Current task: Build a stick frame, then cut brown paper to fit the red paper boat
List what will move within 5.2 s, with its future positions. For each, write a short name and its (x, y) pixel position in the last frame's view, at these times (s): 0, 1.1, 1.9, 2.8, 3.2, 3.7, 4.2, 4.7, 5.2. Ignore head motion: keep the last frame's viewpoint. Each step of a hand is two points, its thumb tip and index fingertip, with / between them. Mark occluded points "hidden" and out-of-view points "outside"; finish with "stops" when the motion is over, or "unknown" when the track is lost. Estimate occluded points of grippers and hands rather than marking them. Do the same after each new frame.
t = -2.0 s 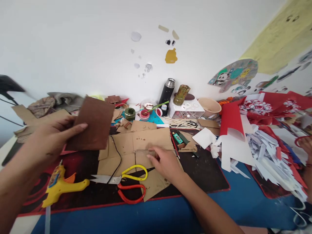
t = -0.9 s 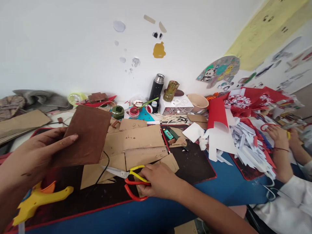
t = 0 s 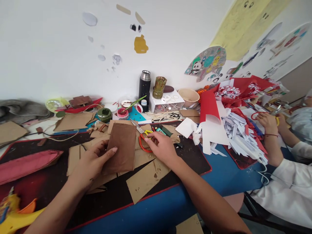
brown cardboard rectangle: (121, 148) (123, 146) (112, 138) (121, 139) (120, 142) (117, 140) (119, 142) stops
scissors with red and yellow handles: (143, 135) (153, 146) stops
left hand: (119, 147)/(119, 143) (115, 148)/(112, 152) (106, 147)/(103, 146) (107, 146)/(107, 145) (109, 147)/(105, 145) (106, 146)/(105, 147) (111, 148)/(110, 146) (113, 147)/(111, 142) (118, 148)/(115, 145)

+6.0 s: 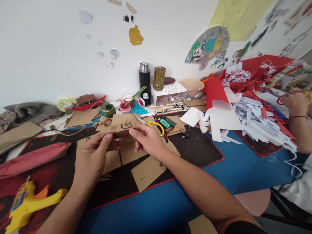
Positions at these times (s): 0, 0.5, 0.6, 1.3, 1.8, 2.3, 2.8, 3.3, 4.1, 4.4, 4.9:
brown cardboard rectangle: (122, 126) (122, 129) (123, 129) (124, 124) (119, 125) (120, 125) (118, 123) (120, 121) (117, 121) (116, 119) (114, 119)
left hand: (114, 132)/(116, 134) (119, 135)/(117, 129) (119, 135)/(117, 133) (119, 134)/(119, 132) (113, 133)/(112, 134) (117, 134)/(115, 133) (117, 132)/(116, 134) (122, 135)/(121, 133) (115, 133)/(118, 133) (119, 134)/(119, 133) (117, 132)/(118, 132)
right hand: (127, 129)/(127, 133) (132, 124)/(133, 131) (134, 123)/(134, 129) (134, 122)/(134, 129) (127, 128)/(130, 135) (128, 126)/(130, 132) (127, 127)/(130, 135) (128, 126)/(133, 135) (127, 128)/(133, 137) (128, 127)/(132, 136) (126, 129)/(128, 138)

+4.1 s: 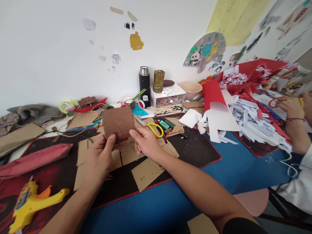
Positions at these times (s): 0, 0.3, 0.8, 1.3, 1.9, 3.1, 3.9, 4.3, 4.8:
brown cardboard rectangle: (118, 123) (118, 121) (115, 121) (121, 118) (120, 119) (121, 126) (123, 130) (126, 134) (125, 136)
left hand: (117, 134)/(119, 134) (120, 135)/(120, 134) (118, 133)/(119, 133) (120, 135)/(120, 135) (117, 136)/(115, 137) (108, 133)/(106, 135) (105, 133)/(104, 137) (107, 135)/(106, 138) (106, 135)/(106, 136)
right hand: (128, 129)/(133, 138) (129, 128)/(133, 137) (127, 130)/(129, 139) (131, 125)/(134, 136) (130, 127)/(133, 137) (130, 128)/(138, 138) (146, 114)/(145, 125) (142, 117)/(143, 126) (139, 120)/(141, 128)

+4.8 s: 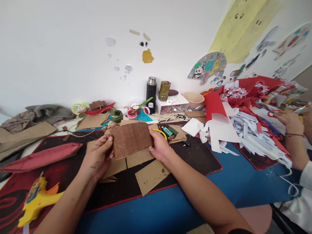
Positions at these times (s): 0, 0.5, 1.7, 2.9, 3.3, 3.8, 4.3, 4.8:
brown cardboard rectangle: (132, 139) (132, 139) (133, 134) (108, 124) (107, 123) (121, 126) (128, 133) (94, 118)
clear plastic ruler: (138, 150) (138, 150) (138, 150) (138, 150) (128, 150) (128, 150) (127, 142) (110, 133)
left hand: (117, 137)/(115, 138) (120, 137)/(118, 142) (118, 136)/(115, 138) (99, 130)/(95, 133) (99, 129)/(100, 133) (115, 136)/(115, 132) (122, 142)/(121, 140) (86, 126)/(84, 125)
right hand: (146, 125)/(146, 133) (144, 125)/(145, 136) (152, 121)/(149, 131) (135, 154)/(138, 148) (134, 155)/(135, 152) (130, 147)/(132, 145) (125, 141)/(129, 141) (128, 135)/(130, 132)

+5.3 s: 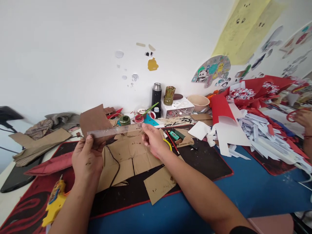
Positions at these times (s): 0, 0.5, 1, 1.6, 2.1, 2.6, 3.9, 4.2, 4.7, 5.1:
brown cardboard rectangle: (96, 124) (123, 129) (127, 130) (126, 134) (126, 134) (123, 134) (127, 137) (127, 137) stops
clear plastic ruler: (118, 131) (144, 132) (139, 131) (135, 133) (136, 132) (136, 133) (142, 133) stops
left hand: (96, 133)/(89, 137) (118, 137)/(115, 134) (127, 140)/(122, 132) (120, 139)/(120, 132) (119, 139)/(118, 133) (117, 137)/(116, 133) (119, 137)/(119, 134) (125, 139)/(123, 132) (123, 138)/(122, 133) (122, 138)/(121, 133)
right hand: (142, 122)/(140, 128) (143, 126)/(144, 133) (145, 125)/(150, 135) (143, 126)/(150, 137) (143, 127)/(145, 135) (142, 128)/(140, 134) (138, 132)/(140, 137) (138, 133)/(145, 140) (138, 133)/(144, 141) (139, 132)/(138, 137)

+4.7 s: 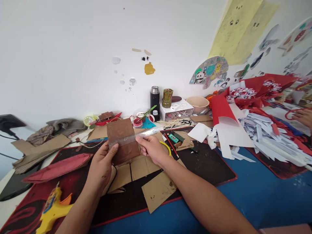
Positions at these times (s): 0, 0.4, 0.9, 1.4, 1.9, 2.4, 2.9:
right hand: (135, 137)/(142, 145) (135, 136)/(136, 140) (136, 134)/(136, 138) (137, 133)/(137, 139) (137, 133)/(136, 139) (137, 133)/(141, 141) (137, 133)/(142, 141)

